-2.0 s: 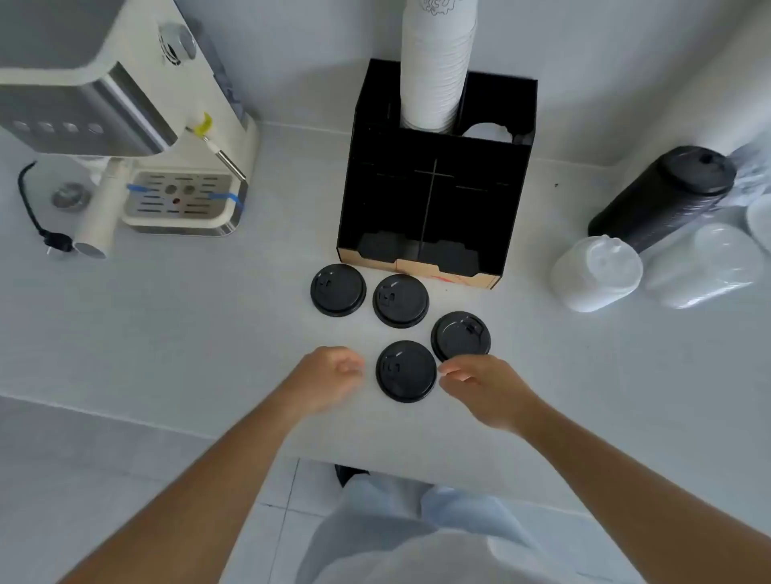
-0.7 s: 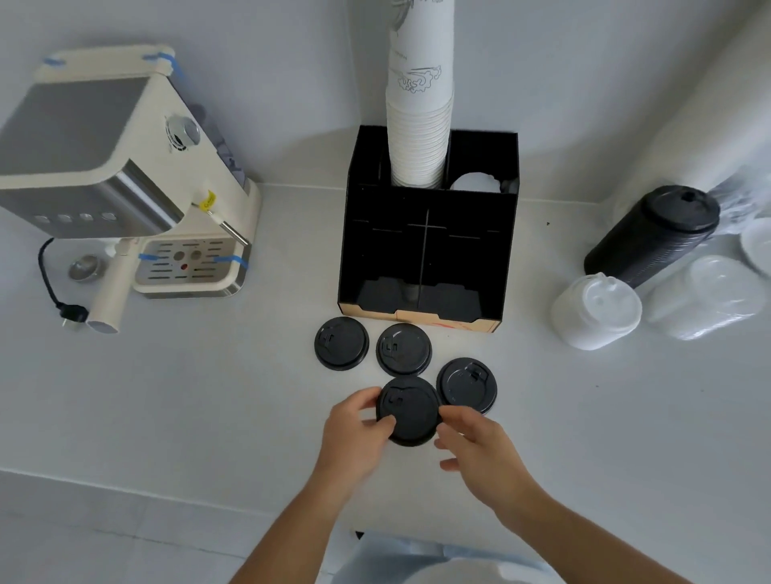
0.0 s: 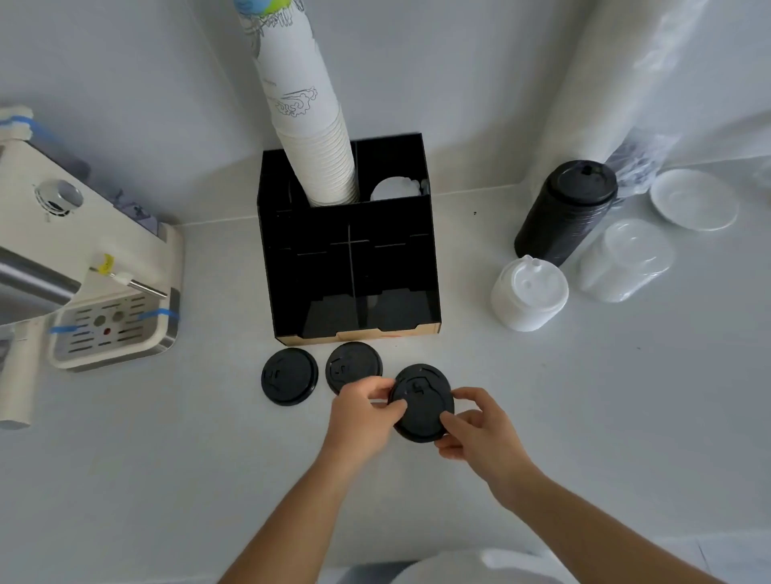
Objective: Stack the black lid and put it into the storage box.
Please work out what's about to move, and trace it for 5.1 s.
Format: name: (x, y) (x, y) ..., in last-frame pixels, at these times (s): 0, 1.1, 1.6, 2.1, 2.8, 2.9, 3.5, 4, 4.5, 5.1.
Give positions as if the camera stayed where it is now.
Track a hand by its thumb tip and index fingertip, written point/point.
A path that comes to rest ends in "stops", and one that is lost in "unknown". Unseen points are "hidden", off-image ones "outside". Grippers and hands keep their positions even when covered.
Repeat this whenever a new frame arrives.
black cup lid: (420, 402) (423, 394) (424, 395) (411, 394) (357, 381) (353, 380) (347, 386) (344, 385) (346, 385) (321, 404)
left hand: (403, 401)/(398, 380) (407, 377)/(407, 361) (407, 380)/(403, 373) (390, 392)/(385, 375) (340, 398)/(333, 380) (340, 401)/(336, 384) (329, 400)/(323, 384) (330, 401)/(328, 387) (330, 397)/(331, 407) (305, 416)/(309, 419)
right hand: (443, 415)/(447, 399) (445, 400)/(446, 396) (445, 400)/(446, 398) (434, 393)/(439, 382) (371, 358)/(373, 341) (369, 360)/(370, 341) (369, 369)/(352, 368) (362, 364)/(355, 357) (358, 360)/(357, 366) (328, 375)/(326, 362)

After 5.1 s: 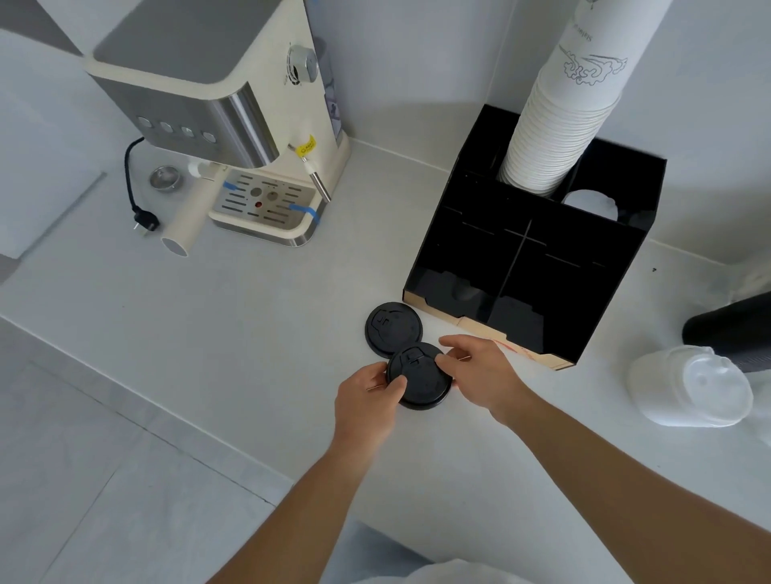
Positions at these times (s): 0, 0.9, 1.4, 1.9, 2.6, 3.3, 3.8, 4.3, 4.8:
black cup lid: (419, 374) (380, 344) (384, 341) (384, 343) (407, 351) (519, 357) (559, 336) (554, 305) (543, 307)
left hand: (402, 377)/(405, 383) (360, 349)/(350, 340) (367, 346)/(370, 358) (366, 340)/(368, 354) (382, 332)/(380, 317) (489, 360)/(486, 333) (527, 333)/(528, 314) (542, 285)/(545, 296) (542, 266)/(544, 293)
right hand: (437, 352)/(436, 337) (398, 323)/(393, 316) (396, 321)/(392, 315) (395, 324)/(395, 317) (424, 343)/(427, 323) (550, 360)/(559, 350) (595, 346)/(603, 335) (581, 313)/(585, 301) (568, 305)/(557, 310)

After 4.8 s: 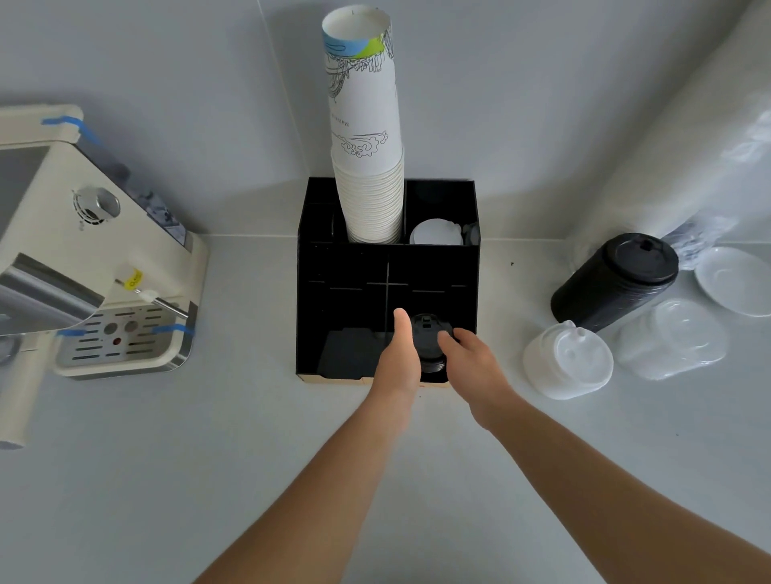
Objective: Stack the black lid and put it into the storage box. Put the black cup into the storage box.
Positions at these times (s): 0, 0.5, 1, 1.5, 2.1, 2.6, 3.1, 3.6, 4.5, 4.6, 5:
tall black ribbed cup: (614, 282) (614, 282) (614, 282) (614, 282) (614, 282) (614, 282) (614, 282) (587, 287) (604, 290) (602, 290) (609, 283)
left hand: (404, 311)/(424, 325) (407, 295)/(404, 327) (407, 293)/(404, 324) (382, 325)/(404, 349) (455, 348)/(485, 365) (558, 320)/(566, 335) (615, 259)/(597, 273) (638, 247)/(576, 269) (577, 259)/(559, 296) (576, 258)/(560, 298) (582, 263)/(572, 290)
right hand: (442, 333)/(442, 336) (441, 330)/(435, 343) (438, 328)/(444, 336) (476, 338)/(465, 341) (695, 363)/(657, 362) (770, 313)/(739, 315) (689, 247)/(662, 257) (657, 257)/(624, 270) (658, 272)/(633, 269) (657, 271)/(632, 269) (665, 263)/(645, 264)

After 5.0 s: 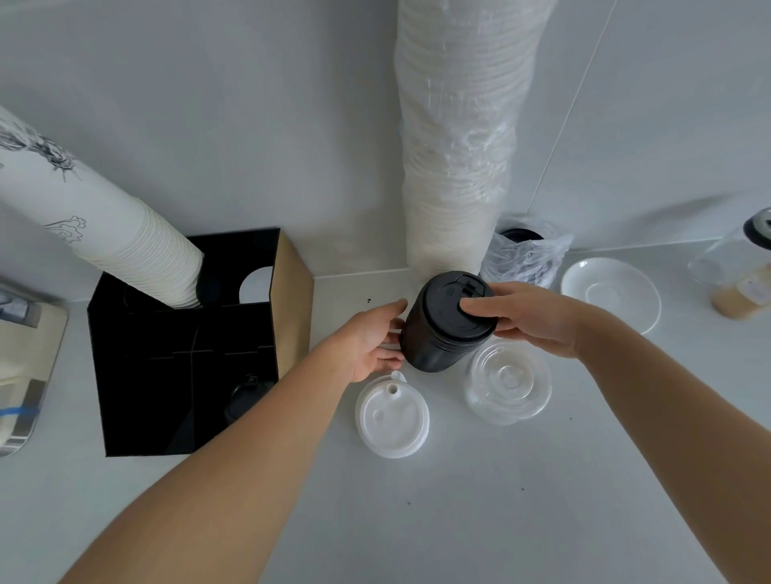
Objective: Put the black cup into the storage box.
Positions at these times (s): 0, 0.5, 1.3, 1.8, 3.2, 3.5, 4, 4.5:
tall black ribbed cup: (448, 320) (427, 325) (241, 445) (166, 433) (226, 380) (208, 386) (215, 391) (208, 396)
left hand: (408, 303)/(410, 331) (362, 309)/(376, 332) (156, 443)/(218, 446) (96, 436)/(171, 430) (171, 386)/(212, 385) (148, 377)/(188, 360) (183, 389)/(187, 374) (167, 399)/(181, 376)
right hand: (459, 308)/(447, 307) (439, 309)/(430, 308) (224, 441)/(235, 403) (139, 424)/(156, 392) (189, 362)/(218, 353) (183, 359)/(207, 352) (195, 371)/(212, 357) (198, 376)/(206, 361)

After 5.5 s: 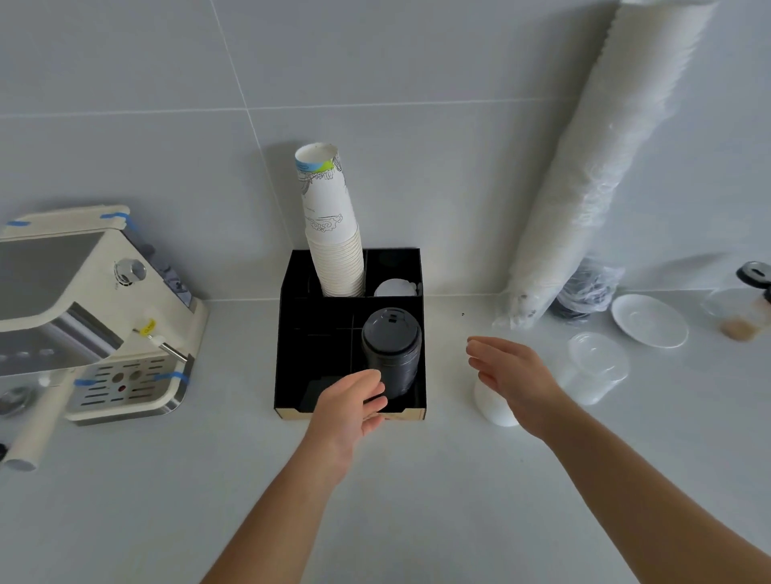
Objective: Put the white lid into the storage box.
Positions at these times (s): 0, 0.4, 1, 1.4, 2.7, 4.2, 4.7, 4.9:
stack of white lids: (498, 400) (498, 400) (498, 400) (505, 388) (518, 374) (400, 235) (397, 234) (396, 244)
left hand: (377, 376)/(378, 374) (430, 393)/(434, 394) (480, 396)/(478, 400) (501, 382)/(499, 384) (512, 373)/(499, 377) (376, 225)/(369, 234) (391, 226)/(383, 238) (388, 236)/(375, 247)
right hand: (467, 345)/(465, 341) (550, 374)/(544, 373) (546, 384)/(545, 382) (528, 378)/(529, 376) (546, 373)/(536, 371) (421, 223)/(425, 233) (414, 219)/(410, 223) (416, 222)/(413, 228)

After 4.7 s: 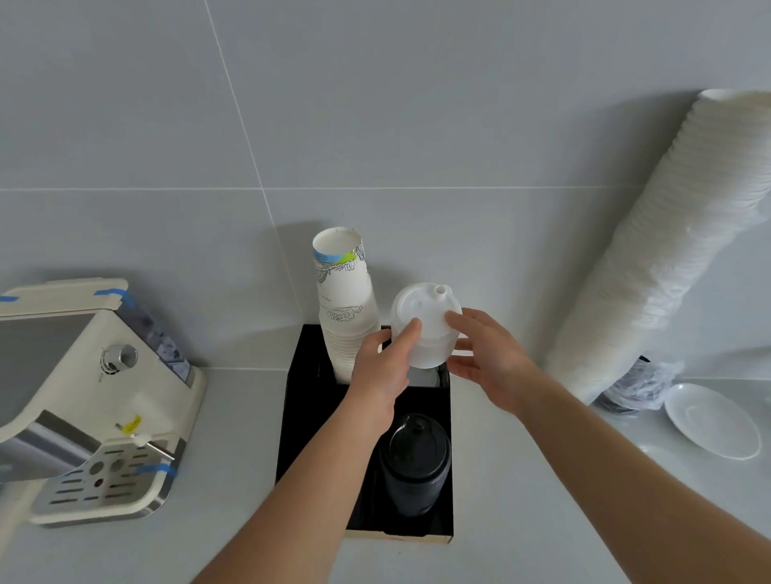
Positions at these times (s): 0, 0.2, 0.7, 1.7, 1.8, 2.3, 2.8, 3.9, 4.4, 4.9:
stack of white lids: (425, 325) (422, 333) (420, 338) (419, 354) (418, 353) (418, 355) (415, 356) (415, 357) (419, 362) (419, 362)
left hand: (420, 322)/(408, 327) (415, 329)/(397, 332) (411, 333)/(410, 338) (403, 352)/(403, 349) (404, 353)/(405, 351) (415, 372)/(396, 343) (414, 372)/(404, 370) (404, 374)/(398, 383) (407, 397)/(414, 387) (462, 472)/(473, 464)
right hand: (446, 313)/(441, 314) (448, 313)/(444, 317) (442, 328)/(441, 317) (436, 343)/(433, 334) (436, 344)/(432, 338) (433, 354)/(433, 338) (432, 353)/(428, 334) (436, 351)/(429, 334) (479, 373)/(478, 353) (634, 466)/(622, 456)

